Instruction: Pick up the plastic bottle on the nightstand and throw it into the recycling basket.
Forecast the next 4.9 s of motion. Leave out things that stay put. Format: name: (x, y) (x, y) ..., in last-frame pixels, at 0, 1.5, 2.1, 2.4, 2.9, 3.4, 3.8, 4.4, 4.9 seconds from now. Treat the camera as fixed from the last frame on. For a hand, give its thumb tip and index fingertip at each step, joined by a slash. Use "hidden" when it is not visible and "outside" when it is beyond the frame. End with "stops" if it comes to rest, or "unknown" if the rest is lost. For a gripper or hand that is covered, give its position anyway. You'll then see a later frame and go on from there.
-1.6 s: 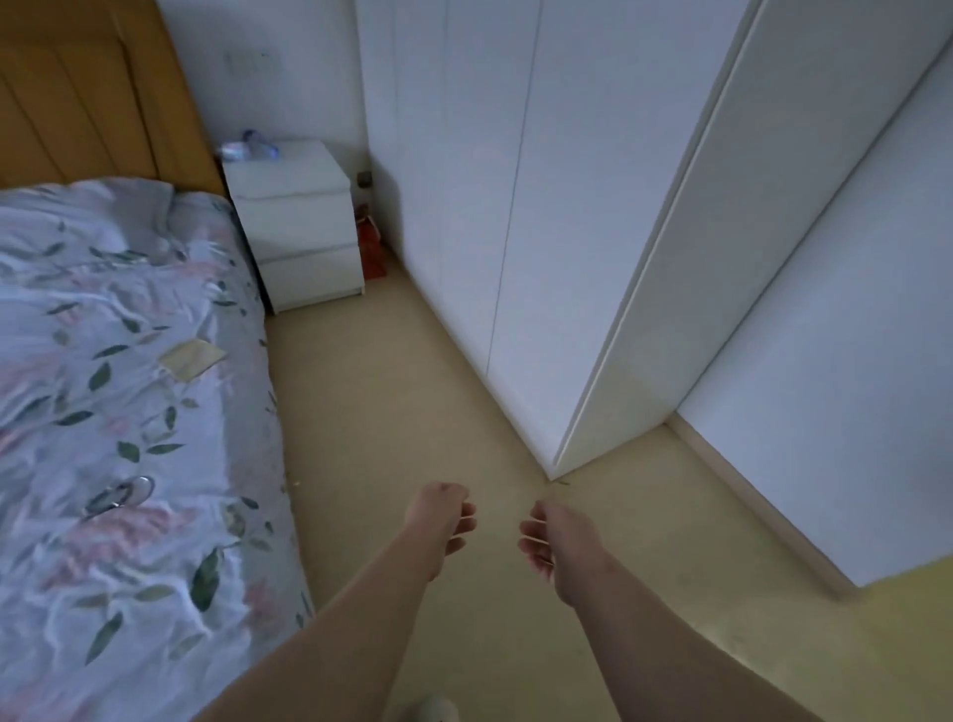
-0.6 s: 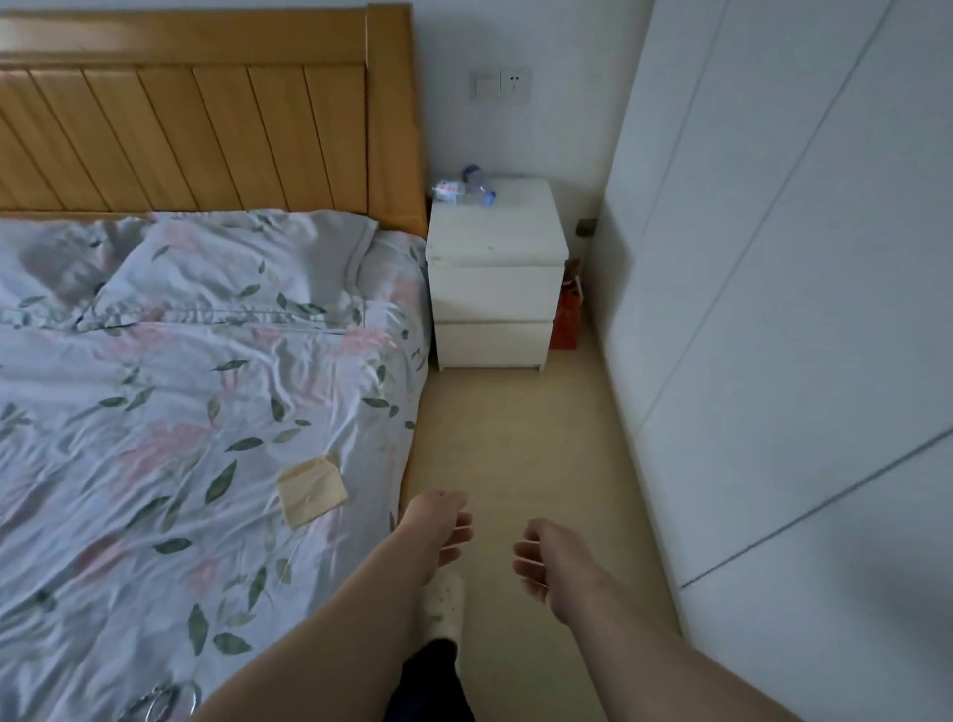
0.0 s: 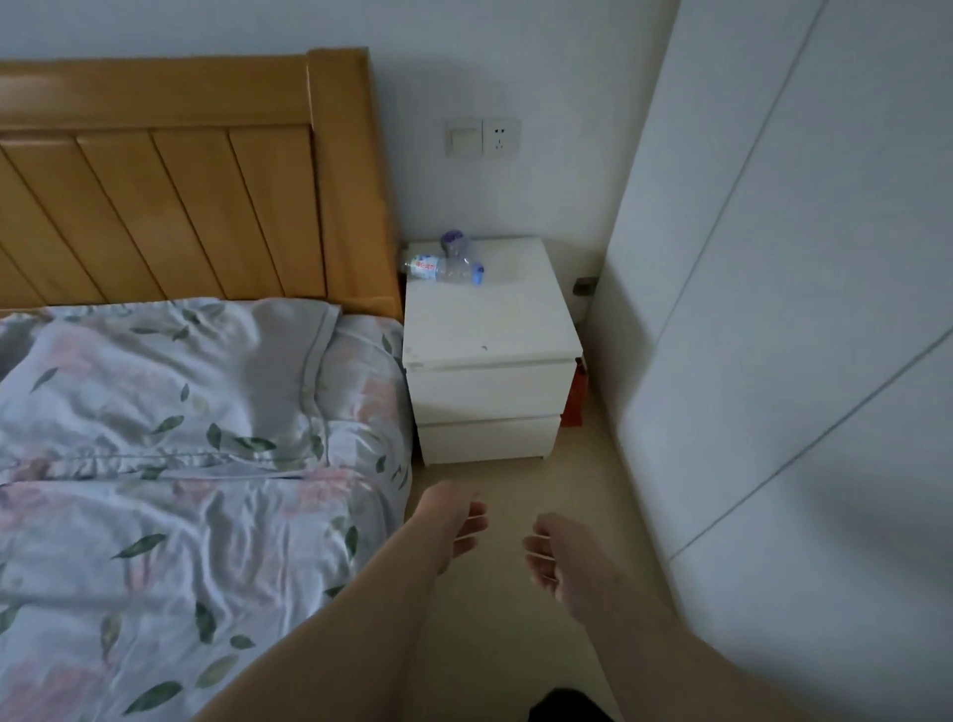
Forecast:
clear bottle with light blue label and blue cap: (439, 268) (439, 268) (434, 268) (434, 264) (445, 271) (438, 283) (379, 337) outside outside
clear bottle with purple label and purple cap: (457, 249) (457, 249) (460, 242) (465, 242) (505, 257) (485, 255) (429, 283) (300, 642) outside
left hand: (473, 491)/(479, 497) (462, 267)/(459, 277) (477, 272)/(474, 287) (478, 275)/(473, 279) (471, 297)/(470, 292) (476, 303)/(476, 304) (432, 346)/(432, 346) outside outside
right hand: (533, 529)/(531, 532) (505, 272)/(507, 267) (464, 261)/(472, 272) (466, 263)/(469, 278) (503, 293)/(506, 292) (497, 286)/(502, 293) (449, 324)/(464, 320) (388, 670)/(403, 642) outside

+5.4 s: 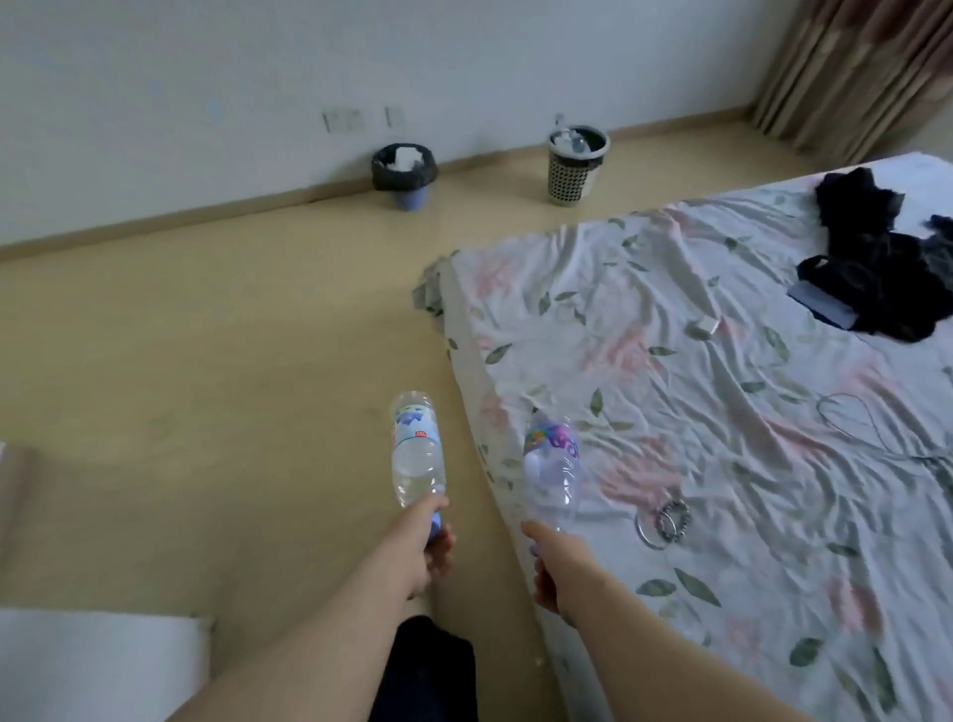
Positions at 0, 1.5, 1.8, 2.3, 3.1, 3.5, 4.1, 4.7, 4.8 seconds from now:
clear bottle with light blue label and blue cap: (417, 454) (306, 110) (336, 63) (404, 40) (522, 6) (565, 4) (567, 40) (566, 94) (568, 99)
clear bottle with purple label and purple cap: (551, 472) (365, 104) (385, 72) (440, 58) (554, 15) (589, 15) (607, 41) (603, 91) (601, 96)
left hand: (457, 502)/(446, 515) (320, 132)/(317, 139) (346, 82)/(343, 89) (409, 55)/(405, 58) (524, 16)/(519, 19) (563, 14)/(558, 15) (571, 43)/(570, 48) (564, 87)/(554, 97) (563, 93)/(554, 100)
right hand: (518, 525)/(527, 546) (354, 138)/(359, 140) (374, 98)/(377, 103) (427, 76)/(427, 82) (543, 27)/(539, 35) (576, 23)/(572, 30) (601, 48)/(602, 53) (600, 97)/(602, 99) (599, 102)/(601, 103)

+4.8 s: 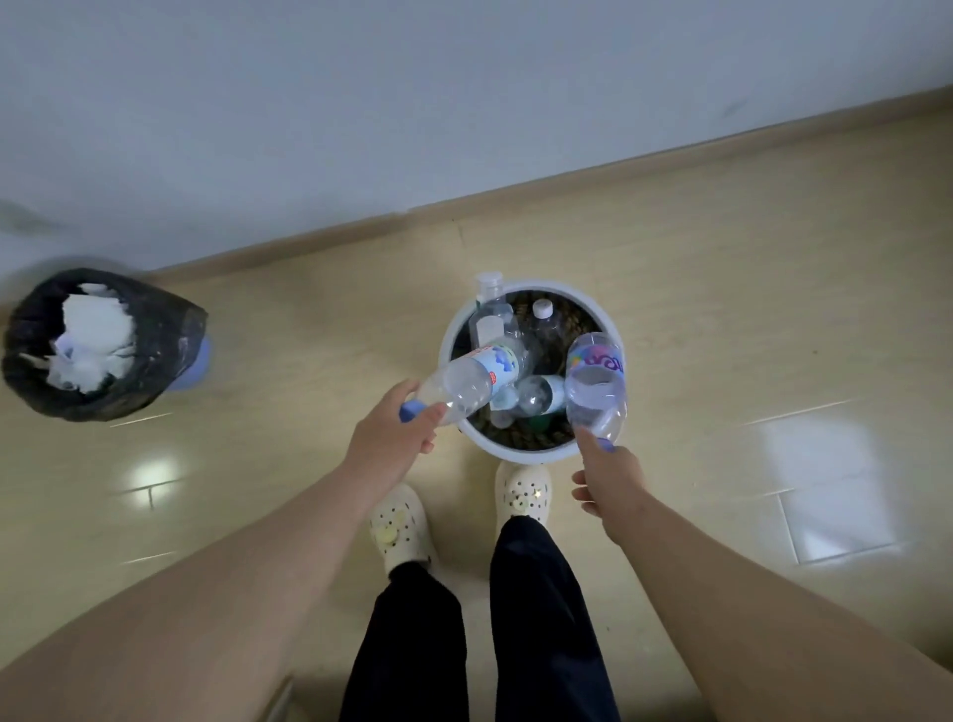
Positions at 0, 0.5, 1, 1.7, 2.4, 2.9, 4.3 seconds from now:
clear bottle with light blue label and blue cap: (471, 381) (523, 354) (542, 351) (537, 336) (520, 337) (354, 320) (202, 255)
clear bottle with purple label and purple cap: (596, 387) (589, 367) (585, 345) (582, 333) (567, 333) (395, 300) (239, 256)
white-rimmed lattice basket of bottles: (532, 371) (532, 371) (532, 371) (528, 378) (521, 367) (390, 357) (252, 283)
blue bin with black liner and paper waste: (104, 344) (104, 344) (104, 344) (104, 344) (104, 344) (104, 344) (81, 323)
left hand: (440, 399)/(421, 377) (502, 355)/(488, 344) (544, 334)/(530, 319) (483, 381)/(483, 371) (454, 416)/(446, 415) (308, 419)/(307, 419) (109, 367)/(123, 355)
right hand: (578, 423)/(578, 458) (586, 368)/(588, 402) (583, 324)/(597, 353) (588, 382)/(596, 384) (566, 425)/(580, 415) (420, 386)/(433, 377) (229, 334)/(239, 335)

